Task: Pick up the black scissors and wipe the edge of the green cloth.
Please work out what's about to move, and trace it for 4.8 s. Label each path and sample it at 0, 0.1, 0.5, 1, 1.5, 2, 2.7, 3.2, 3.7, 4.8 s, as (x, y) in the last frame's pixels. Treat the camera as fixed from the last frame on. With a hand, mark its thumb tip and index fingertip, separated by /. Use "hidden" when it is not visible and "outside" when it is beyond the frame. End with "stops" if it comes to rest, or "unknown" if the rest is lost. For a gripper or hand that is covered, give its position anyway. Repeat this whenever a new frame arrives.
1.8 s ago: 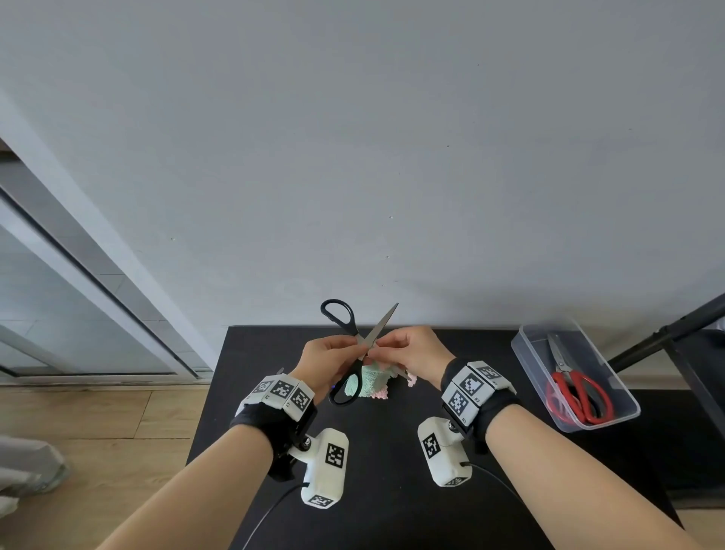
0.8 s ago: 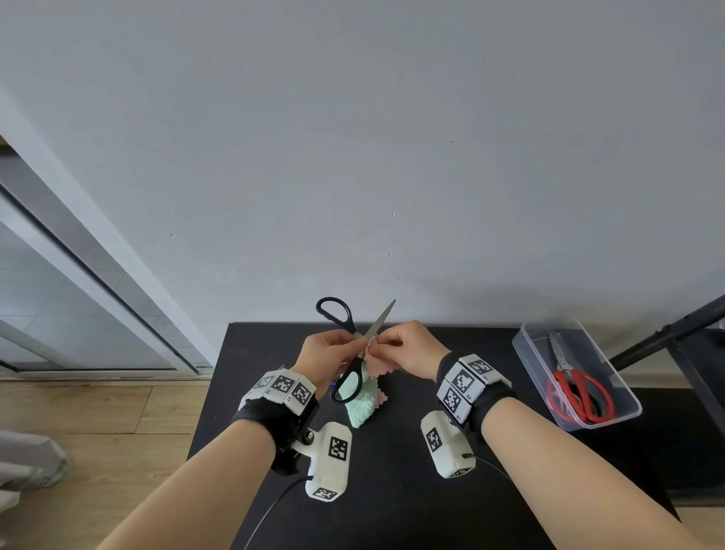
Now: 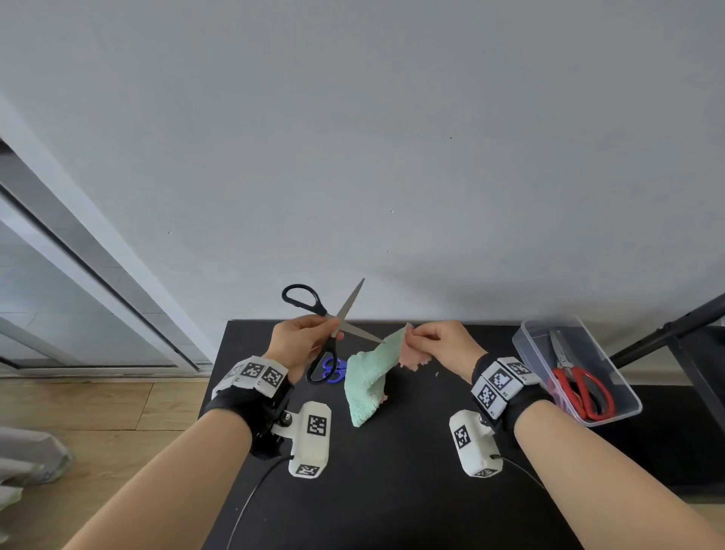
black-handled scissors: (334, 324) (344, 328) (361, 333) (362, 337) (359, 332) (347, 330) (355, 335) (343, 335) (353, 329) (338, 340)
green cloth with pink underside: (373, 373) (376, 368) (371, 378) (365, 385) (375, 372) (371, 369) (356, 384) (379, 354) (374, 368) (383, 358)
left hand: (337, 323)/(337, 324) (345, 329)/(343, 327) (367, 338)/(364, 340) (367, 338)/(366, 344) (362, 332)/(361, 335) (348, 331)/(348, 331) (353, 338)/(355, 337) (342, 337)/(343, 336) (352, 330)/(355, 330) (345, 336)/(342, 338)
right hand: (403, 335)/(400, 340) (401, 329)/(397, 328) (375, 338)/(369, 334) (372, 343)/(367, 343) (393, 349)/(387, 351) (386, 342)/(380, 339) (366, 336)/(361, 337) (407, 317)/(400, 324) (365, 333)/(360, 336) (384, 326)/(380, 329)

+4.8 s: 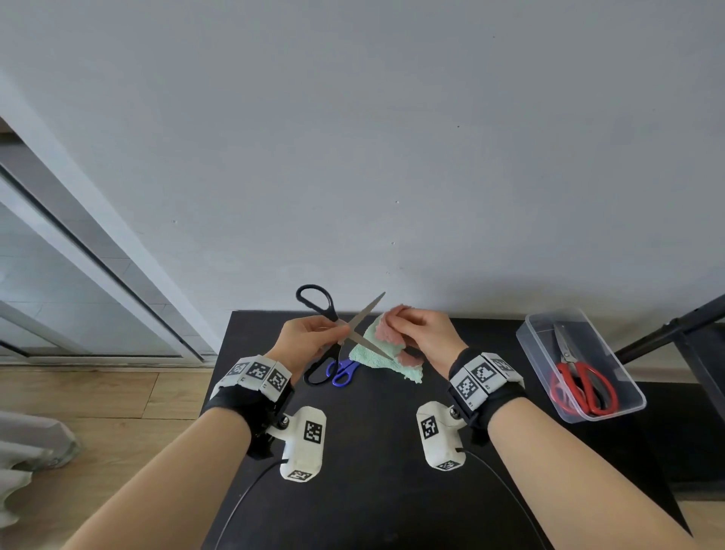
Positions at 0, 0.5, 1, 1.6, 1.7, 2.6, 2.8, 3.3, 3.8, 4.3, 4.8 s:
black-handled scissors: (342, 331) (352, 328) (353, 323) (354, 332) (350, 333) (352, 342) (349, 347) (340, 345) (323, 330) (342, 327) (342, 327)
green cloth with pink underside: (386, 349) (379, 358) (369, 347) (383, 346) (383, 345) (390, 365) (392, 368) (387, 366) (382, 355) (362, 364) (362, 360)
left hand: (349, 327)/(346, 329) (356, 330)/(353, 332) (358, 328)/(355, 331) (358, 333)/(354, 334) (353, 330)/(349, 333) (358, 347)/(350, 348) (351, 352)/(346, 347) (341, 347)/(339, 345) (327, 331)/(326, 335) (348, 330)/(344, 331) (347, 330)/(344, 330)
right hand: (388, 317)/(384, 320) (359, 326)/(358, 323) (371, 311)/(369, 320) (393, 309)/(388, 312) (403, 305)/(395, 308) (363, 352)/(364, 350) (371, 351)/(370, 352) (379, 343)/(385, 348) (383, 319)/(382, 322) (357, 327)/(354, 323) (368, 312)/(364, 315)

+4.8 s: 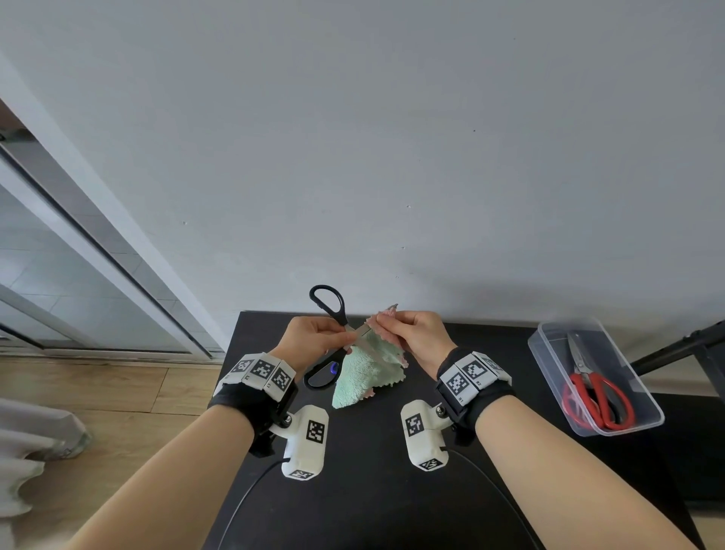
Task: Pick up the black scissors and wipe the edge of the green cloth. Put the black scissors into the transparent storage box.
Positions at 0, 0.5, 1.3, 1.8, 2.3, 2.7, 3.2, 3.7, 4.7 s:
black-handled scissors: (350, 332) (352, 337) (334, 332) (331, 317) (347, 316) (343, 321) (343, 325) (344, 335) (434, 375)
green cloth with pink underside: (369, 366) (374, 370) (386, 377) (389, 379) (394, 376) stops
left hand: (355, 336)/(352, 336) (353, 340)/(350, 341) (339, 333)/(336, 328) (335, 313)/(330, 312) (351, 313)/(348, 313) (332, 293)/(338, 314) (312, 321)/(319, 321) (320, 355)/(329, 346) (407, 376)/(407, 379)
right hand: (376, 317)/(372, 320) (379, 320)/(376, 323) (395, 356)/(402, 352) (391, 359)/(402, 365) (362, 336)/(355, 345) (344, 350)/(342, 346) (349, 348)/(347, 342) (350, 351)/(349, 343) (432, 394)/(436, 374)

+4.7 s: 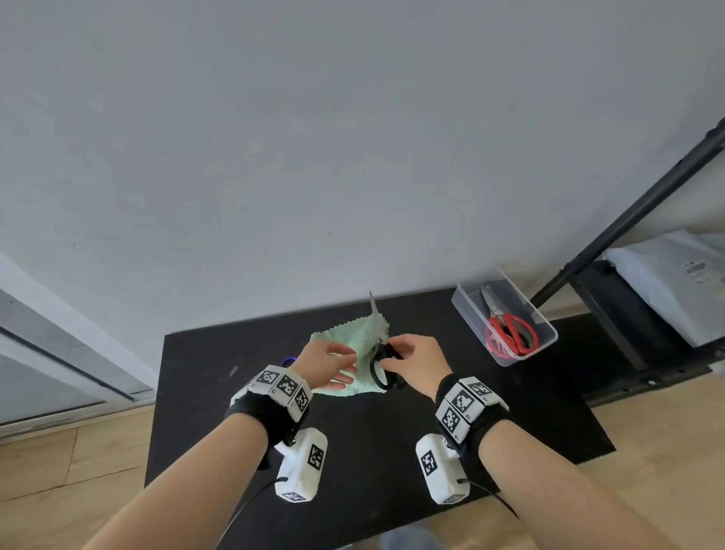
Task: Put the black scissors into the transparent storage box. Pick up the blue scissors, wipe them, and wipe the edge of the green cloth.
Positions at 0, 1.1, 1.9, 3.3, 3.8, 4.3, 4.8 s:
black-handled scissors: (381, 346) (505, 320) (503, 325) (497, 325) stops
blue-handled scissors: (292, 362) (292, 362) (292, 362) (292, 362) (301, 363) (293, 370) (283, 342)
left hand: (356, 353)/(357, 356) (478, 326)/(479, 329) (453, 321)/(457, 326) (283, 379)/(284, 367) (296, 377)/(292, 355) (284, 383)/(277, 368) (283, 365)/(264, 355)
right hand: (382, 363)/(382, 345) (513, 328)/(507, 321) (508, 318)/(504, 317) (321, 361)/(318, 358) (318, 354)/(316, 352) (323, 357)/(321, 357) (303, 348)/(305, 343)

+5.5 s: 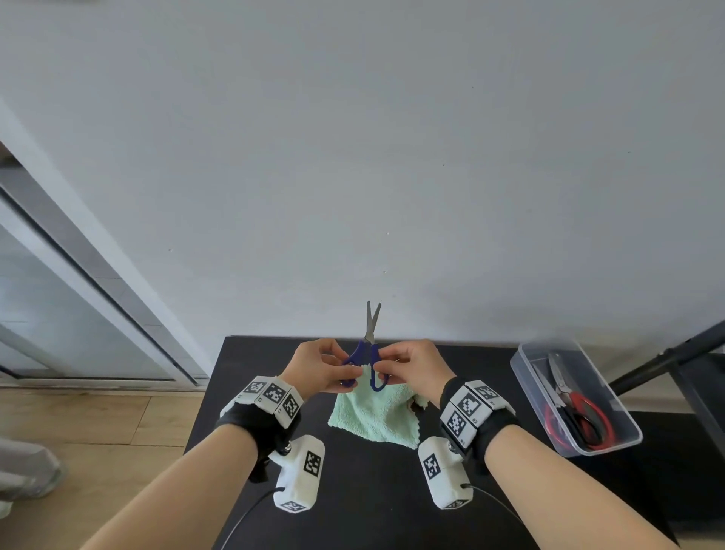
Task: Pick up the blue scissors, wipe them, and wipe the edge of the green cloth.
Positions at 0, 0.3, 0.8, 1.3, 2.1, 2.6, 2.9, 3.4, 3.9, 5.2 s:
green cloth with pink underside: (378, 411) (378, 411) (378, 411) (378, 411) (387, 396) (392, 394) (395, 406) (375, 419) (373, 419) (380, 395)
blue-handled scissors: (368, 346) (373, 337) (372, 329) (361, 342) (353, 409) (359, 389) (367, 374) (368, 372) (374, 363) (380, 355)
left hand: (362, 373)/(347, 365) (351, 353)/(348, 347) (340, 324)/(340, 322) (363, 339)/(365, 341) (355, 405)/(354, 407) (364, 391)/(361, 390) (372, 374)/(368, 373) (373, 370)/(369, 368) (376, 361)/(373, 360) (381, 356)/(379, 352)
right hand: (375, 368)/(373, 356) (385, 361)/(380, 349) (389, 355)/(382, 343) (379, 371)/(376, 357) (405, 432)/(417, 436) (415, 393)/(415, 396) (397, 372)/(395, 366) (385, 373)/(378, 368) (376, 366)/(375, 365) (386, 359)/(383, 351)

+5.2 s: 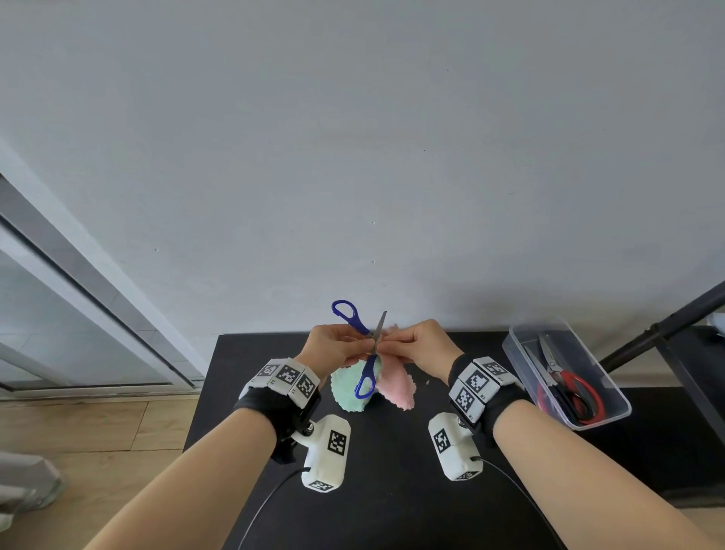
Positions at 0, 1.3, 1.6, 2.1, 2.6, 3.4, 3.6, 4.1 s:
green cloth with pink underside: (374, 382) (366, 356) (367, 362) (363, 362) (364, 362) (366, 370) (366, 372) (373, 368)
blue-handled scissors: (372, 344) (347, 322) (358, 326) (357, 329) (350, 330) (358, 336) stops
left hand: (373, 344)/(371, 340) (348, 322)/(346, 324) (354, 327)/(357, 328) (356, 330)/(357, 331) (347, 330)/(350, 332) (356, 338)/(357, 338) stops
right hand: (378, 347)/(374, 340) (390, 327)/(382, 325) (381, 328)/(374, 326) (367, 330)/(365, 327) (373, 329)/(373, 326) (367, 337)/(363, 337) (370, 336)/(366, 339) (379, 334)/(375, 337)

